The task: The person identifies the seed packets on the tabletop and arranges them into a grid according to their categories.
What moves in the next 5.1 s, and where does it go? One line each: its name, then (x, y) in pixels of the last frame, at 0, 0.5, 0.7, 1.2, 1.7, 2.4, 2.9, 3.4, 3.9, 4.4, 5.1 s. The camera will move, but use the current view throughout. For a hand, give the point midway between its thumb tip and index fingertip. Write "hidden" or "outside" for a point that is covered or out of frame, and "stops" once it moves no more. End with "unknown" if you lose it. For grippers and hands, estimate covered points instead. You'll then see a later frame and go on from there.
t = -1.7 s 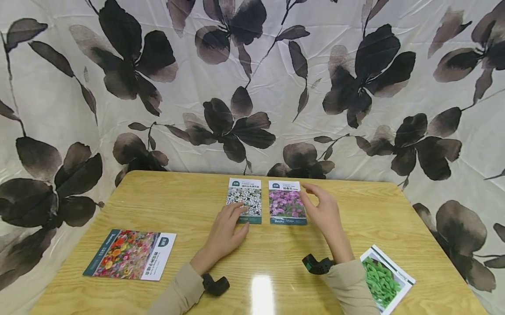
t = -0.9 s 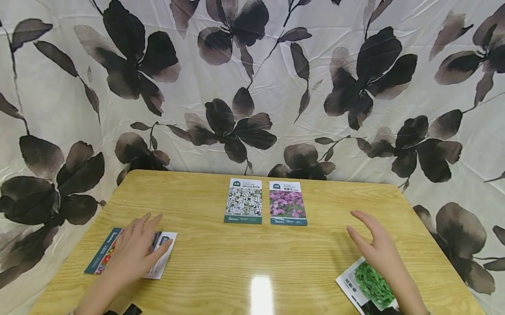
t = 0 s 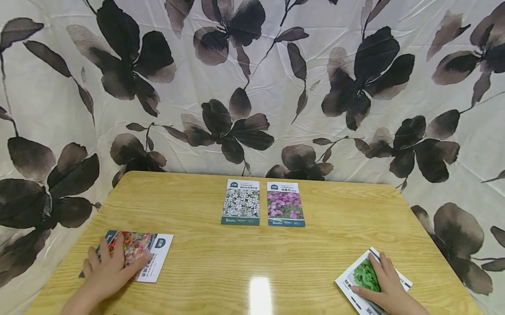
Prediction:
multicolored wildflower seed packet: (128, 255) (128, 256) (128, 256) (130, 258) (133, 258) (134, 259) (137, 262) (142, 264) (147, 267) (151, 271) (150, 272)
left hand: (128, 242) (131, 246) (132, 246) (134, 246) (137, 246) (136, 247) (139, 254) (149, 265) (154, 263) (154, 264) (151, 271)

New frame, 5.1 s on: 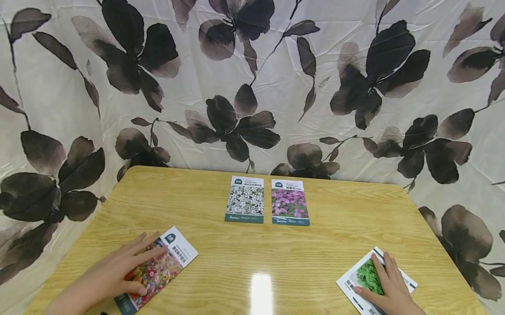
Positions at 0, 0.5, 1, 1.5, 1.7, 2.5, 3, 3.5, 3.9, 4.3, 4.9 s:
multicolored wildflower seed packet: (154, 269) (156, 269) (159, 269) (165, 269) (169, 267) (171, 268) (170, 268) (172, 269) (175, 269) stops
left hand: (154, 268) (156, 276) (161, 276) (171, 274) (176, 272) (173, 271) (179, 270) (182, 270) (184, 270) stops

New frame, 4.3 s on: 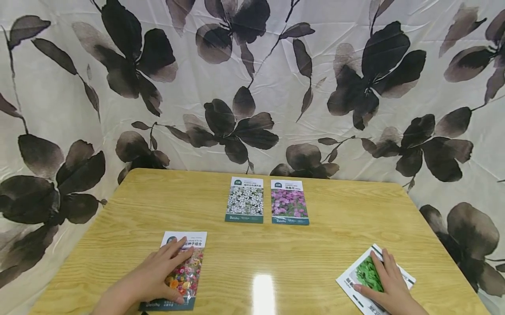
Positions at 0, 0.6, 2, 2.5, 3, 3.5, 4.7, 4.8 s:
multicolored wildflower seed packet: (176, 269) (178, 270) (194, 267) (201, 267) (205, 267) (210, 267) (223, 267) (225, 267)
left hand: (186, 270) (189, 270) (204, 268) (211, 270) (213, 270) (218, 270) (231, 272) (232, 272)

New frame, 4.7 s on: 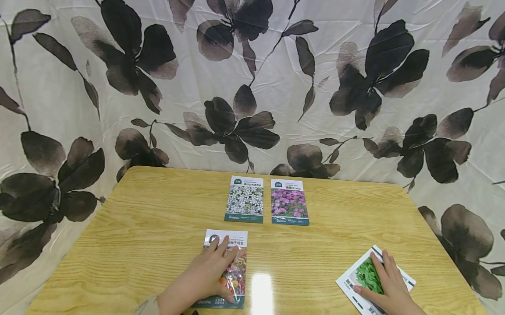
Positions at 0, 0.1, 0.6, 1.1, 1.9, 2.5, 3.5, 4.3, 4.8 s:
multicolored wildflower seed packet: (223, 267) (224, 267) (230, 268) (234, 267) (238, 266) stops
left hand: (230, 272) (231, 272) (237, 272) (241, 272) (246, 271) stops

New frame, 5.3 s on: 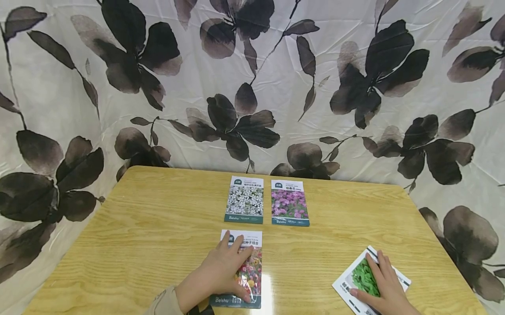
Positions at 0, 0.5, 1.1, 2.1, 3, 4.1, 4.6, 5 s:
white seed packet with green leaves: (372, 283) (368, 282) (363, 281) (357, 278) (353, 277) (353, 277) (353, 277) (349, 276)
right hand: (352, 266) (348, 266) (343, 264) (337, 260) (340, 253) (330, 272) (327, 272) (324, 271)

